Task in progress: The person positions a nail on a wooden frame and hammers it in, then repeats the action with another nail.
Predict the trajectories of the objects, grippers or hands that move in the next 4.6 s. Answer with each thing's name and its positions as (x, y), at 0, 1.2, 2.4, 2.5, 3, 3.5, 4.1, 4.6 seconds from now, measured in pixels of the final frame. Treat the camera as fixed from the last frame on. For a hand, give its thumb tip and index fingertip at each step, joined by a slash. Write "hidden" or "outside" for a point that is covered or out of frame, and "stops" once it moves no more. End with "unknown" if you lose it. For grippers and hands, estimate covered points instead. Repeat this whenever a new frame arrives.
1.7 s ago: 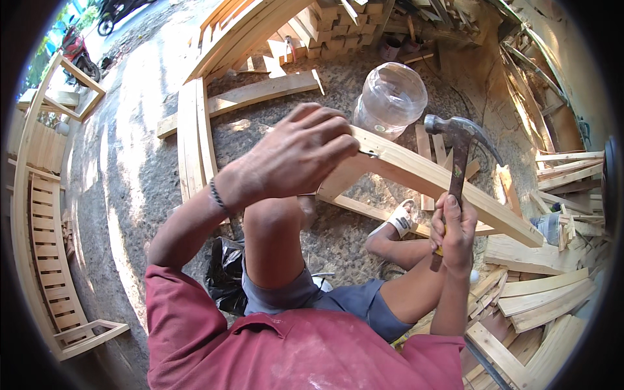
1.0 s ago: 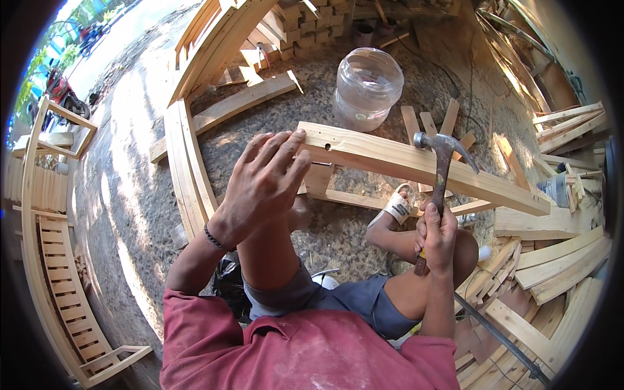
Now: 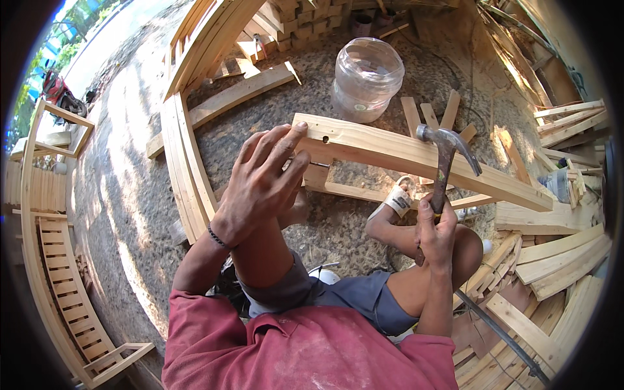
claw hammer: (442, 177) (441, 178) (439, 180) (439, 180) (508, 221) (504, 221) (455, 208) (372, 155)
curved wooden frame: (409, 154) (413, 155) (415, 149) (420, 151) (447, 156) (447, 156) (447, 156) (420, 102)
long steel nail: (318, 165) (372, 142) (373, 138) (377, 140) (413, 145) (397, 108) (295, 81) hidden
left hand: (292, 167)/(299, 156) (356, 141)/(361, 134) (357, 139)/(363, 131) (359, 142)/(365, 134) (399, 136)/(401, 130) (382, 106)/(385, 99) (279, 100)/(282, 91) (367, 57)/(362, 57)
right hand: (423, 203)/(421, 204) (418, 205)/(423, 204) (418, 207)/(414, 210) (419, 208)/(414, 209) (481, 219)/(473, 219) (480, 223)/(471, 221) (441, 232)/(432, 227) (377, 178)/(367, 190)

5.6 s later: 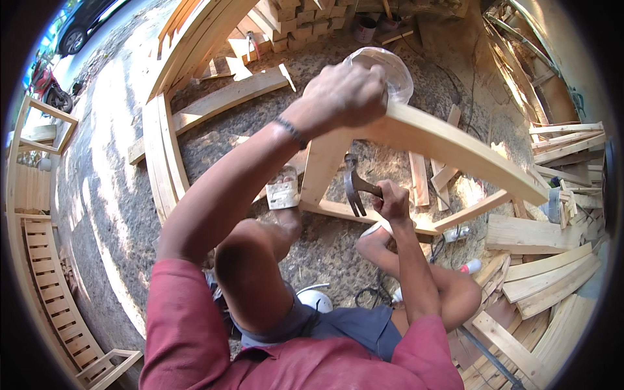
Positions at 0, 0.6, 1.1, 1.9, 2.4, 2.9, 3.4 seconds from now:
claw hammer: (365, 186) (389, 84) (368, 93) (427, 129) (407, 237) (463, 284) hidden
curved wooden frame: (444, 144) (439, 196) (444, 193) (465, 176) (484, 181) (484, 161) (469, 160)
left hand: (380, 83)/(364, 86) (372, 162)/(365, 156) (369, 153)/(360, 147) (377, 117)/(370, 109) (362, 85)/(360, 77) (327, 55)/(335, 48) (314, 68)/(317, 67)
right hand: (371, 189)/(380, 186) (398, 98)/(400, 91) (380, 91)/(376, 88) (437, 150)/(434, 159) (398, 262)/(391, 260) (455, 299)/(446, 298) (383, 276)/(379, 279)

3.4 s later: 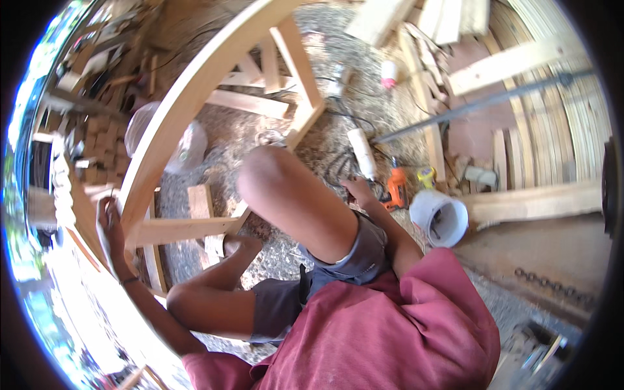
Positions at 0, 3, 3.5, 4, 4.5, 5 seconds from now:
curved wooden frame: (190, 93) hidden (160, 74) (164, 143) (152, 211) (207, 155)
long steel nail: hidden hidden hidden (95, 191) (129, 262) hidden

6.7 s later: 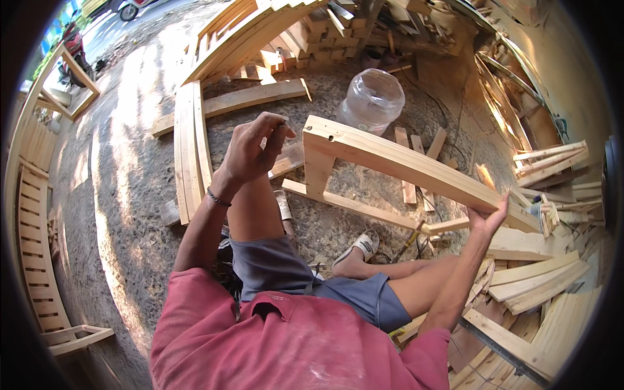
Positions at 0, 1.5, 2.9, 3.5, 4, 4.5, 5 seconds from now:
curved wooden frame: (409, 168) (454, 215) (376, 174) (358, 143) (381, 119) (385, 126) (386, 117)
long steel nail: hidden (288, 153) (306, 117) (317, 97) (316, 66) hidden hidden
left hand: (282, 129)/(283, 128) (289, 157)/(289, 153) (300, 121)/(299, 119) (317, 104)/(312, 106) (314, 71)/(308, 69) (301, 68)/(293, 68) (272, 54)/(267, 48)
right hand: (509, 191)/(491, 184) (530, 87)/(507, 79) (385, 195)/(363, 182) (372, 157)/(371, 152) (406, 146)/(424, 130) (398, 151)/(417, 133) (414, 232)/(417, 235)

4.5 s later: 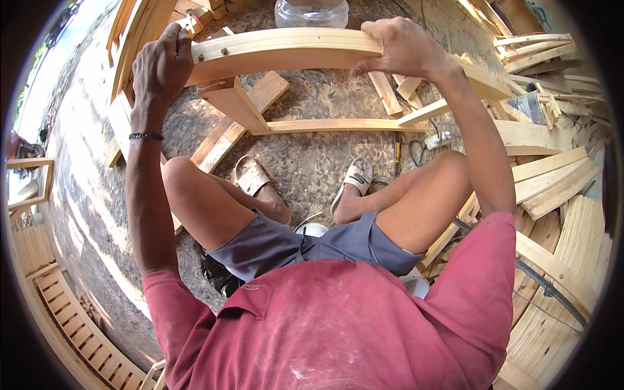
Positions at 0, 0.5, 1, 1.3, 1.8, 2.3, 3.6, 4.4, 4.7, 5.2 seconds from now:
curved wooden frame: (322, 49) (333, 32) (340, 44) (339, 31) (327, 16) (322, 18) (331, 15) (326, 20) (327, 19) (321, 22)
long steel nail: hidden hidden hidden hidden (203, 9) (177, 7) (182, 1) (180, 2) (183, 2) (179, 6)
left hand: (182, 33)/(176, 37) (157, 32)/(153, 28) (157, 45)/(152, 41) (194, 25)/(189, 28) (215, 14)/(200, 22) (207, 31)/(204, 28) (206, 8)/(198, 16) (222, 12)/(195, 24) (220, 14)/(197, 27) (219, 18)/(190, 31)
right hand: (353, 75)/(373, 43) (409, 151)/(412, 152) (391, 189)/(395, 184) (415, 182)/(417, 177) (292, 85)/(298, 77) (247, 56)/(241, 56) (251, 47)/(235, 46) (255, 48)/(236, 48) (251, 46)/(235, 48) (239, 67)/(247, 71)

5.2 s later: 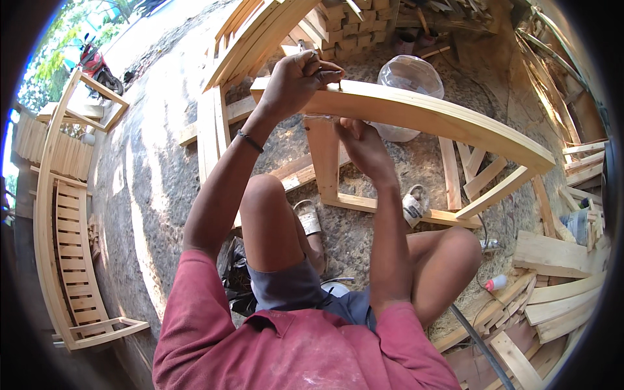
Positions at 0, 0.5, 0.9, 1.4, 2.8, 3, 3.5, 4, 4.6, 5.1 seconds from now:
long steel nail: (301, 47) (322, 53) (332, 61) (328, 70) (337, 61) (337, 64) (332, 67) (334, 68) (330, 75) (340, 73)
dark steel nail: (339, 85) (348, 81) (351, 83) (347, 78) (357, 70) (356, 74) (353, 80) (354, 80) (351, 85) hidden
left hand: (334, 74)/(305, 76) (334, 73)/(314, 74) (336, 77)/(328, 70) (310, 113)/(291, 113) (333, 109)/(316, 93) (330, 110)/(316, 104) (327, 114)/(314, 103) (359, 301)/(340, 296) (363, 310)/(356, 302) (314, 120)/(306, 90)
right hand: (336, 125)/(341, 131) (320, 95)/(348, 74) (330, 88)/(351, 83) (321, 83)/(344, 84) (328, 74)/(348, 80) (327, 79)/(347, 80) (324, 83)/(346, 79) (324, 83)/(349, 84) (323, 90)/(350, 88) (329, 91)/(352, 80)

